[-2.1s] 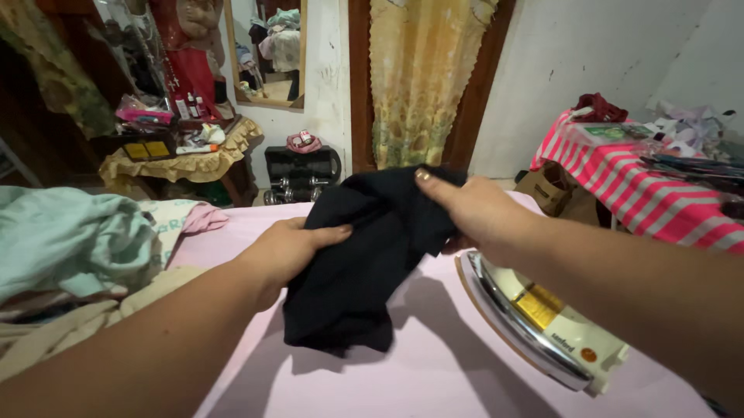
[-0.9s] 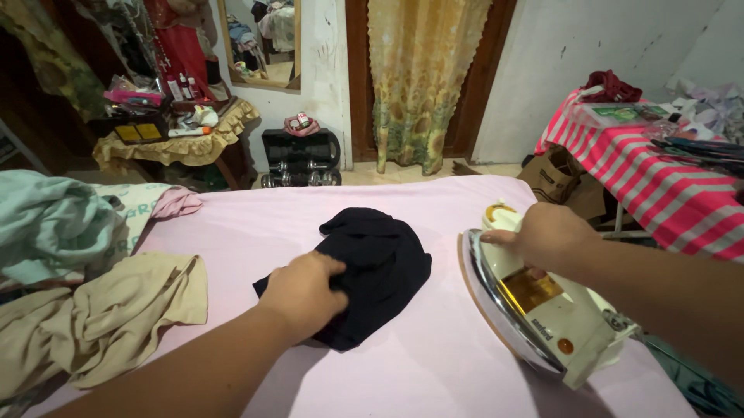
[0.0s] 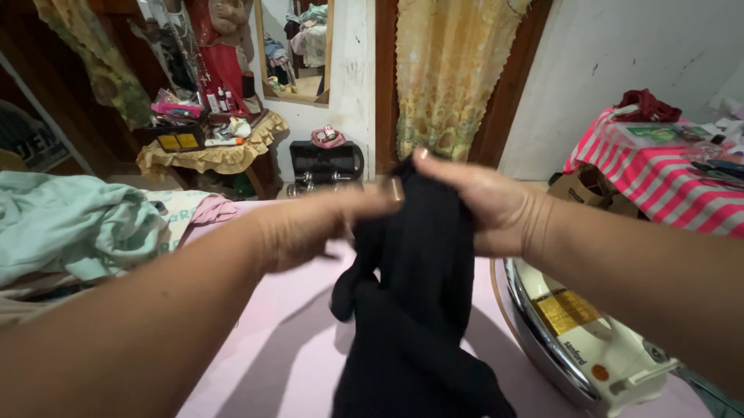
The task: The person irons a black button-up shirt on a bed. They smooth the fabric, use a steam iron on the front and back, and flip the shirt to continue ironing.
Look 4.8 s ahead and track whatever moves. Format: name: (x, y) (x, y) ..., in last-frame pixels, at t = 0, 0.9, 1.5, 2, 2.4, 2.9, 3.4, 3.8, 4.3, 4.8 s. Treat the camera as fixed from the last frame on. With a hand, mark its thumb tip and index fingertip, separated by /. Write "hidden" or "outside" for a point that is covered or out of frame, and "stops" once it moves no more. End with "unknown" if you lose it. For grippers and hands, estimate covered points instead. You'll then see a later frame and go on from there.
black button-up shirt: (413, 302) (406, 350) (382, 311) (354, 203) (363, 281) (367, 245) (382, 243) (394, 289) (410, 290) (407, 302)
left hand: (386, 186)/(395, 217) (363, 334)/(356, 351) (343, 291)/(343, 298) (276, 203)/(292, 191) (295, 373)/(305, 358) (311, 248)/(316, 244) (363, 288)/(372, 252) (338, 331)/(338, 310) (378, 291)/(378, 313) outside
right hand: (415, 156)/(391, 199) (435, 339)/(469, 333) (414, 262)/(413, 272) (433, 208)/(417, 185) (455, 349)/(427, 322) (437, 258)/(435, 214) (373, 262)/(357, 261) (451, 310)/(439, 311) (447, 288)/(466, 298) (452, 331)/(473, 326)

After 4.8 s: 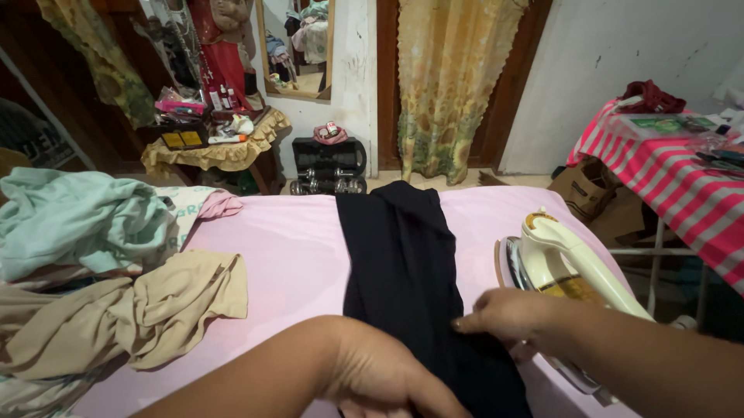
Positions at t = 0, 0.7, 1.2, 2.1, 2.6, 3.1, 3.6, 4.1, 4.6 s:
black button-up shirt: (409, 296) (403, 314) (418, 304) (382, 185) (353, 160) (334, 197) (343, 190) (352, 238) (354, 244)
left hand: (452, 415)/outside (364, 339)/(385, 242) (386, 264)/(399, 233) outside outside outside (336, 120)/(315, 111) (293, 87)/(321, 114) (315, 59)/(340, 107)
right hand: (454, 324)/(474, 320) (431, 345)/(424, 347) (405, 177)/(402, 175) (486, 21)/(446, 77) (462, 55)/(433, 75) (409, 105)/(412, 95) (439, 14)/(429, 23) (408, 123)/(407, 133) (385, 116)/(360, 138)

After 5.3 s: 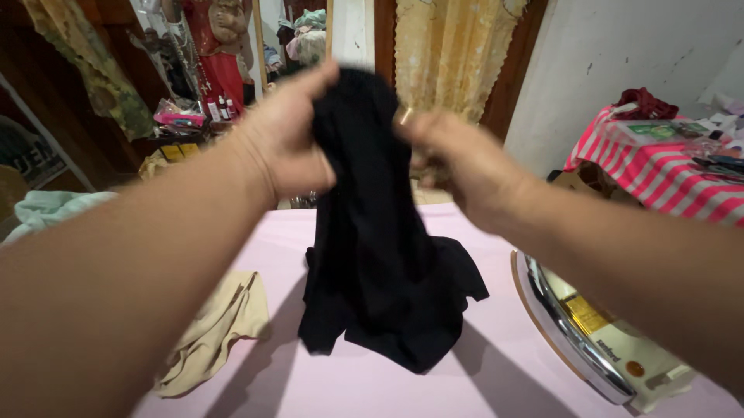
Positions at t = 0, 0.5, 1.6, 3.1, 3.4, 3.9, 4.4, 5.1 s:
black button-up shirt: (378, 244) (360, 245) (393, 230) (376, 309) (375, 283) (373, 297) (374, 265) (378, 233)
left hand: (337, 55)/(381, 85) (301, 116)/(305, 138) (336, 188)/(335, 199) (282, 371)/(287, 377) (253, 254)/(278, 261) (293, 351)/(291, 377) (248, 268)/(271, 289) (267, 184)/(287, 185)
right hand: (401, 125)/(398, 131) (448, 218)/(431, 228) (458, 184)/(457, 182) (477, 313)/(474, 315) (507, 222)/(488, 232) (457, 328)/(470, 335) (500, 234)/(498, 251) (500, 151)/(472, 161)

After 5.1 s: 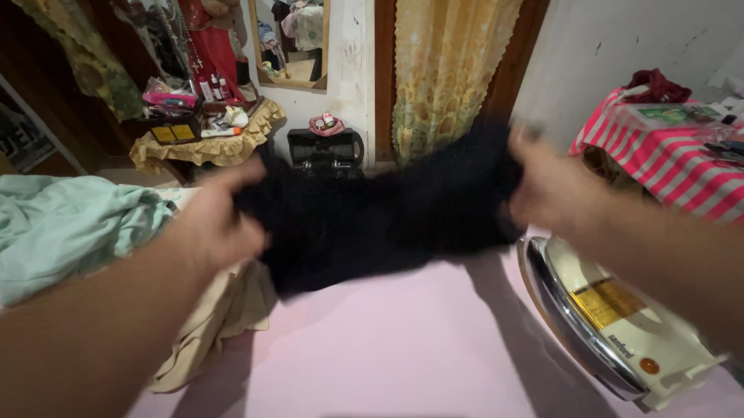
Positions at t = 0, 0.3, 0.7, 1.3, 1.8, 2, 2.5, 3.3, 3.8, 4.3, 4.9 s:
black button-up shirt: (384, 221) (382, 174) (377, 315) (387, 321) (378, 319) stops
cream and chrome iron: (610, 311) (610, 311) (610, 311) (610, 311) (610, 311) (610, 311) (612, 302) (464, 378) (558, 337) (485, 358) (409, 383)
left hand: (260, 165)/(283, 167) (259, 150)/(276, 155) (275, 365)/(272, 379) (265, 377)/(233, 395) (274, 361)/(245, 314) (306, 366)/(304, 317) (314, 380)/(298, 326) (315, 380)/(291, 322) (320, 393)/(275, 324) (308, 390)/(273, 325) (292, 367)/(276, 321)
right hand: (517, 130)/(484, 141) (497, 108)/(472, 126) (492, 328)/(519, 318) (534, 355)/(552, 347) (549, 263)/(559, 225) (562, 251)/(604, 227) (570, 234)/(593, 247) (406, 337)/(432, 305) (514, 260)/(553, 253) (445, 311)/(464, 298) (366, 342)/(402, 315)

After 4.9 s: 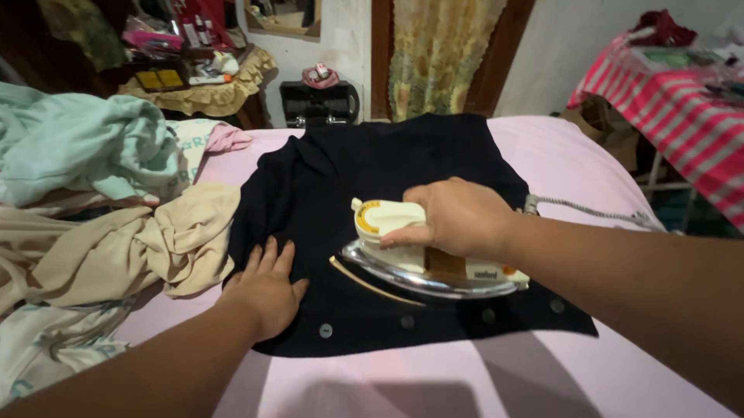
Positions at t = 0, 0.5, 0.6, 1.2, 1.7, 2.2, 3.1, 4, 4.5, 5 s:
cream and chrome iron: (432, 258) (459, 242) (456, 242) (401, 262) (506, 225) (534, 219) (403, 249) (495, 220) (476, 247) (467, 216)
left hand: (303, 281)/(285, 242) (298, 279)/(281, 241) (295, 282)/(282, 245) (324, 313)/(284, 239) (321, 315)/(281, 245) (318, 314)/(278, 244) (324, 313)/(282, 242) (322, 313)/(288, 280) (356, 299)/(332, 224) (359, 302)/(333, 226)
right hand: (381, 246)/(413, 228) (413, 190)/(451, 195) (414, 195)/(446, 198) (342, 247)/(381, 230) (458, 194)/(492, 189) (484, 193)/(505, 190) (348, 222)/(386, 211) (442, 198)/(464, 194) (418, 251)/(442, 223) (409, 188)/(446, 183)

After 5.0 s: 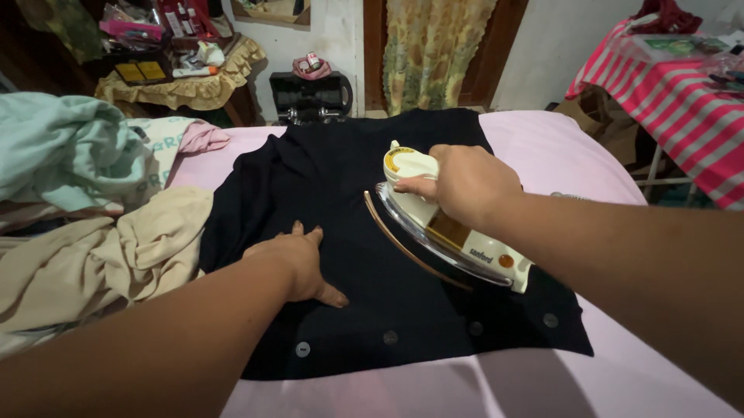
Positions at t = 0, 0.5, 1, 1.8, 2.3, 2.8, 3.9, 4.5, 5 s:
cream and chrome iron: (451, 226) (448, 256) (442, 231) (438, 228) (422, 260) (407, 229) (521, 233) (486, 221) (455, 232)
left hand: (344, 310)/(317, 227) (341, 310)/(313, 229) (341, 309)/(315, 228) (346, 313)/(320, 228) (324, 324)/(291, 230) stops
right hand: (394, 188)/(434, 181) (396, 246)/(423, 223) (387, 191)/(423, 186) (381, 198)/(411, 188) (374, 255)/(399, 227) (348, 193)/(390, 188) (470, 213)/(480, 203) (435, 191)/(459, 185) (398, 210)/(431, 195)

